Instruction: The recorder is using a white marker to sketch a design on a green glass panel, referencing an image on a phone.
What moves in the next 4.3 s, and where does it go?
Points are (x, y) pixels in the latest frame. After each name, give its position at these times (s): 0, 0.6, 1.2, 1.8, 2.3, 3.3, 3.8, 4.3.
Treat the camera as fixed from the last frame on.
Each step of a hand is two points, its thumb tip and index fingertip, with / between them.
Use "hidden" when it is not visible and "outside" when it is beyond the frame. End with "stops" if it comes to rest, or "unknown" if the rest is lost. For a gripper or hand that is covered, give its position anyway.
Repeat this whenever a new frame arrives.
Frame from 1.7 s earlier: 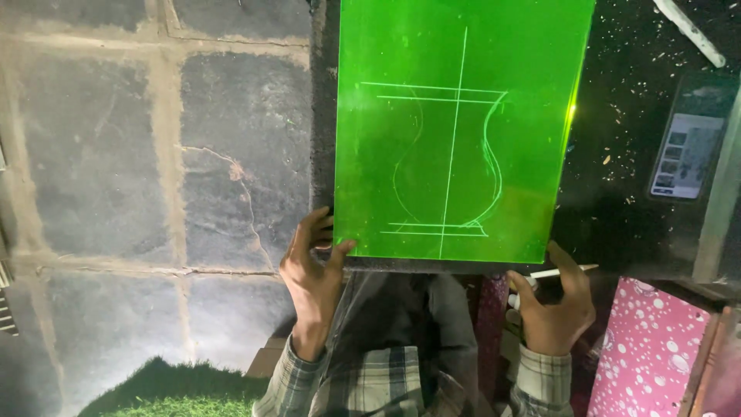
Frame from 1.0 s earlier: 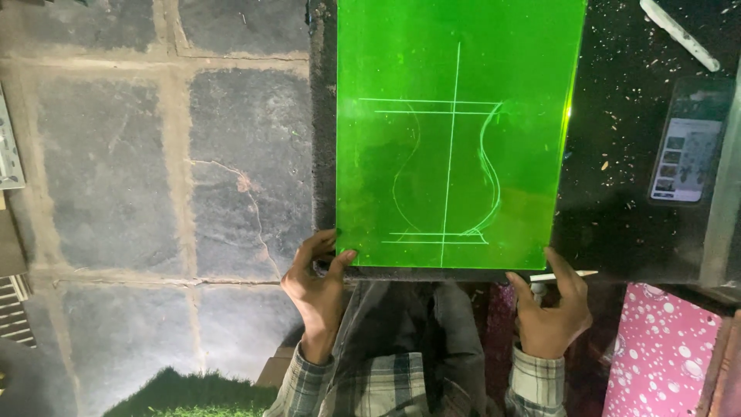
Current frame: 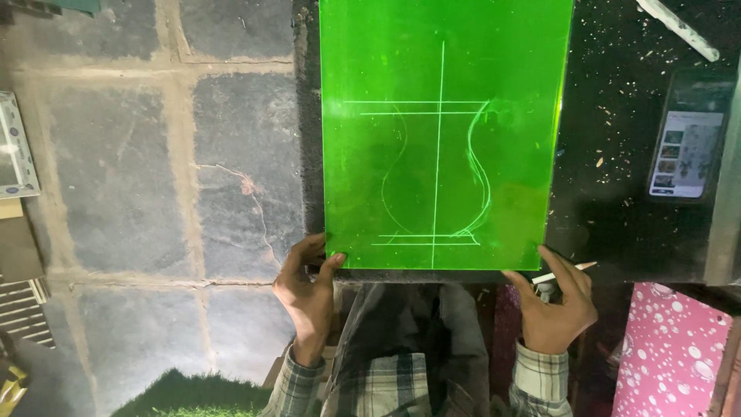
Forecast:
white marking pencil: (564, 272) (564, 272) (565, 272) (567, 272) (566, 273) (563, 271) (595, 236) (483, 138)
left hand: (339, 255)/(319, 236) (339, 256)/(320, 239) (338, 257)/(321, 242) (340, 256)/(323, 240) (339, 256)/(324, 246) (339, 239)/(315, 208) (318, 11)/outside unknown
right hand: (509, 270)/(544, 249) (509, 272)/(541, 250) (508, 273)/(541, 254) (509, 271)/(538, 257) (508, 271)/(538, 257) (513, 274)/(543, 251) (600, 240)/(588, 218) (474, 141)/(470, 139)

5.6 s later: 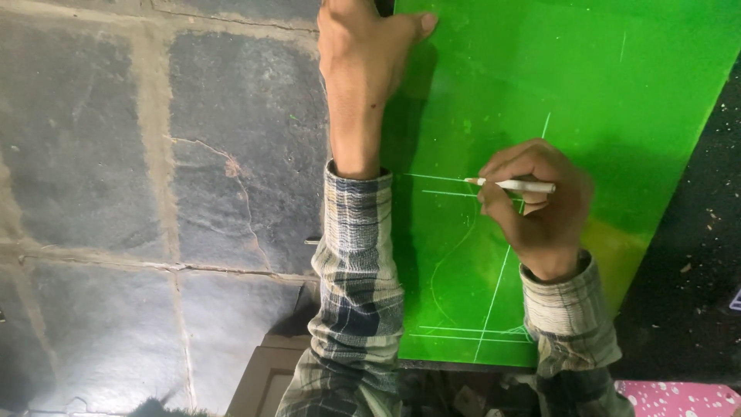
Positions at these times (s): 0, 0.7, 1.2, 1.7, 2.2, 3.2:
white marking pencil: (511, 184) (511, 193) (514, 194) (517, 206) (519, 229) (488, 273)
left hand: (424, 16)/(386, 13) outside/(395, 20) (424, 8)/(403, 23) (420, 10)/(397, 30) (417, 12)/(394, 36) (404, 34)/(390, 45)
right hand: (488, 178)/(496, 182) (494, 186)/(497, 188) (493, 184)/(497, 187) (498, 190)/(501, 198) (505, 209)/(504, 213) (472, 256)/(474, 257)

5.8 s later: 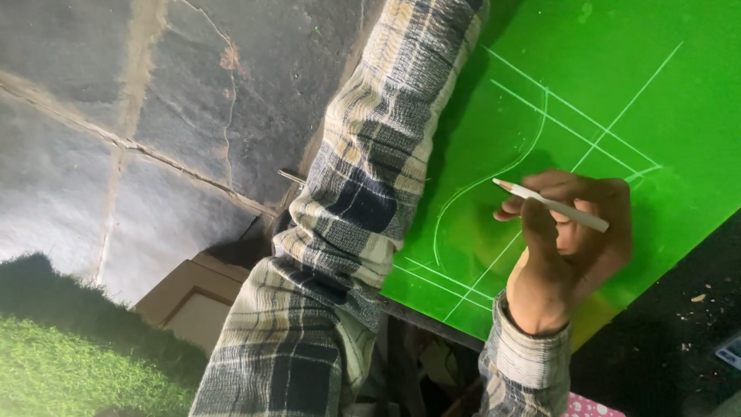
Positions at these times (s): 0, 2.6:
white marking pencil: (551, 205) (459, 233)
right hand: (530, 191)/(552, 193) (445, 219)/(446, 216)

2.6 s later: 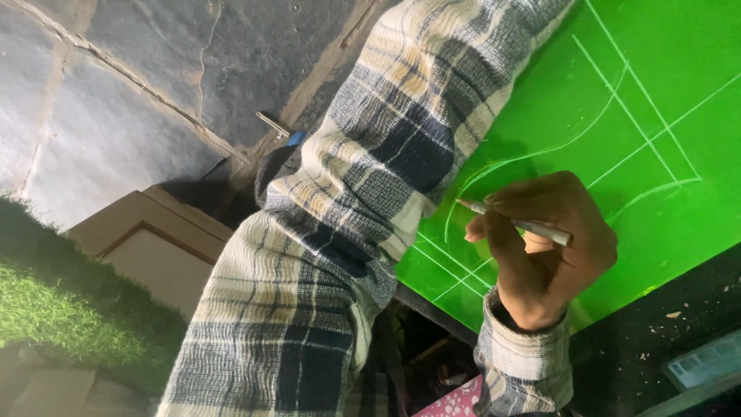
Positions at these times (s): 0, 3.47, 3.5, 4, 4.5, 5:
white marking pencil: (513, 220) outside outside (696, 399) outside outside
smartphone: (704, 364) outside outside outside outside outside
right hand: (497, 202)/(504, 199) (605, 360)/(690, 397) (604, 359)/(690, 398) (619, 342)/outside (673, 386)/outside (649, 389)/(714, 376)

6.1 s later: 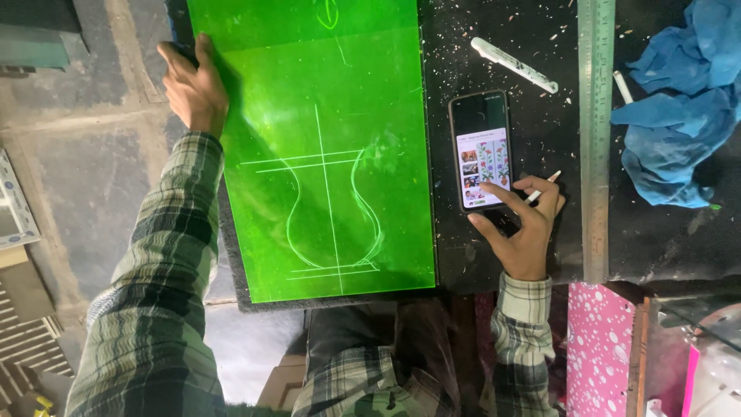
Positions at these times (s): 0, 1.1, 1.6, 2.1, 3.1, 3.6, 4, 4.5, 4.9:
white marking pencil: (543, 189) (519, 239) (515, 232) (514, 234) (496, 249) (419, 307) (378, 314) (360, 321) (347, 274)
left hand: (199, 36)/(181, 49) (216, 32)/(185, 49) (212, 32)/(181, 42) (211, 29)/(183, 41) (214, 27)/(174, 33) (214, 24)/(191, 35) (219, 16)/(180, 20) outside outside
right hand: (467, 219)/(486, 190) (464, 220)/(516, 201) (460, 207)/(519, 193) (453, 210)/(514, 195) (459, 230)/(511, 225) (419, 308)/(422, 298) (378, 314)/(379, 303) (356, 318)/(360, 312) (343, 265)/(347, 263)

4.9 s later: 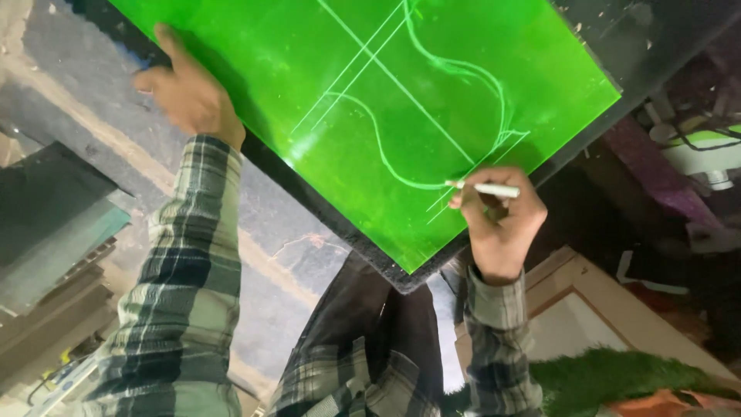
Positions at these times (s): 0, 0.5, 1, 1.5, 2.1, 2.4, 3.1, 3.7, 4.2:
white marking pencil: (482, 188) (474, 189) (472, 194) (477, 184) (472, 192) (476, 201) (513, 176) (580, 56) outside
left hand: (158, 27)/(152, 64) (168, 28)/(164, 65) (174, 30)/(172, 70) (173, 31)/(171, 69) (176, 34)/(171, 64) (176, 33)/(171, 63) (170, 30)/(170, 72) (211, 50)/(191, 94) (232, 64)/(228, 100)
right hand: (471, 182)/(473, 176) (466, 182)/(467, 178) (467, 181)/(465, 181) (467, 177)/(468, 177) (465, 181)/(462, 185) (469, 190)/(467, 193) (504, 179)/(504, 169) (571, 52)/(567, 46) outside

